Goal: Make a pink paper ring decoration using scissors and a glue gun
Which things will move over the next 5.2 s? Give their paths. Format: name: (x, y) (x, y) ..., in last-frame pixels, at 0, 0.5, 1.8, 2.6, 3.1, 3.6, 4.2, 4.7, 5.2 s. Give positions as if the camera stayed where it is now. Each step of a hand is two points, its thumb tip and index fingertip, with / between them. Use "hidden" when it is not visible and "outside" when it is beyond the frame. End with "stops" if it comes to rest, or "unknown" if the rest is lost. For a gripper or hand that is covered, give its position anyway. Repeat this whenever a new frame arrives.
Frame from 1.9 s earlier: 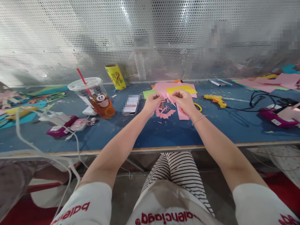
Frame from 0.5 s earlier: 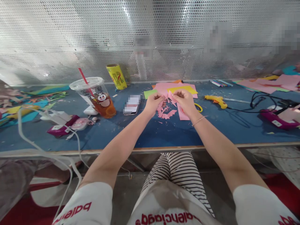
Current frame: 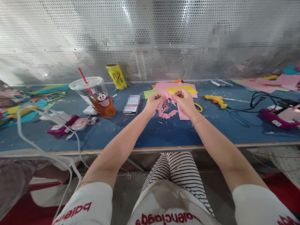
left hand: (166, 97)/(164, 98) (166, 97)/(163, 97) (158, 97)/(155, 95) (163, 97)/(161, 95) (167, 98)/(164, 97) (166, 96)/(163, 99) (164, 97)/(162, 100) (162, 93)/(162, 97) (165, 95)/(163, 98)

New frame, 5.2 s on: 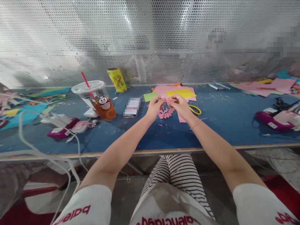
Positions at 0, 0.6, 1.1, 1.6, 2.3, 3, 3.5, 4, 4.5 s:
left hand: (165, 99)/(163, 102) (169, 99)/(163, 103) (167, 100)/(164, 105) (163, 97)/(161, 101) (156, 92)/(153, 97) (158, 99)/(157, 103) (160, 111)/(156, 105) (160, 106)/(159, 103) (152, 115)/(158, 107)
right hand: (168, 101)/(170, 100) (169, 100)/(172, 100) (169, 99)/(172, 100) (173, 96)/(173, 97) (170, 102)/(173, 98) (172, 106)/(174, 100) (175, 111)/(173, 104) (174, 112)/(172, 104) (177, 116)/(173, 109)

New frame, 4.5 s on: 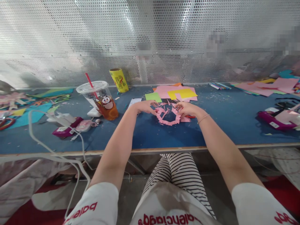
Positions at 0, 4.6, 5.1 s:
yellow hot glue gun: hidden (222, 98) (209, 74)
right hand: (178, 115)/(174, 109) (227, 103)/(228, 101) (205, 81)/(205, 84)

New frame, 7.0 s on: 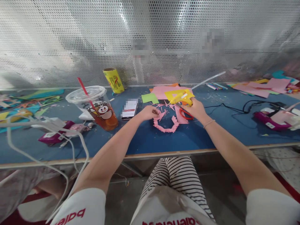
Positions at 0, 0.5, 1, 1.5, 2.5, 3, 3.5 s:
yellow hot glue gun: (182, 98) (176, 106) (177, 105) (177, 104) (178, 103) (177, 103) (174, 107)
left hand: (159, 118)/(159, 117) (158, 116)/(159, 117) (159, 113)/(160, 114) (160, 113)/(161, 115) (160, 113)/(161, 115) (153, 109)/(153, 110) (154, 110)/(153, 111)
right hand: (181, 106)/(187, 102) (179, 111)/(183, 105) (179, 110)/(183, 105) (179, 110)/(183, 104) (179, 109)/(183, 103) (179, 109)/(183, 103) (177, 113)/(182, 108)

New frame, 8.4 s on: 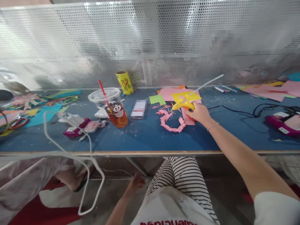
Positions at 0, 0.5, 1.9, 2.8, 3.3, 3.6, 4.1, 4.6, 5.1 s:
yellow hot glue gun: (183, 104) (184, 105) (182, 107) (183, 104) (225, 92) (230, 99) (230, 104) stops
thin pink paper strip: hidden hidden hidden hidden hidden hidden (165, 105) (170, 105) (173, 106)
left hand: (150, 176)/(156, 178) (145, 99)/(162, 96) (166, 117)/(166, 118) (166, 117)/(166, 117) (161, 110)/(161, 108) (160, 111)/(162, 112) (162, 106)/(163, 108) (171, 109)/(171, 110) (164, 117)/(167, 116)
right hand: (186, 110)/(190, 104) (186, 110)/(190, 105) (185, 113)/(188, 109) (185, 110)/(190, 105) (225, 100)/(229, 96) (231, 105)/(236, 102) (193, 101)/(191, 98) (172, 106)/(172, 106) (176, 109)/(175, 107)

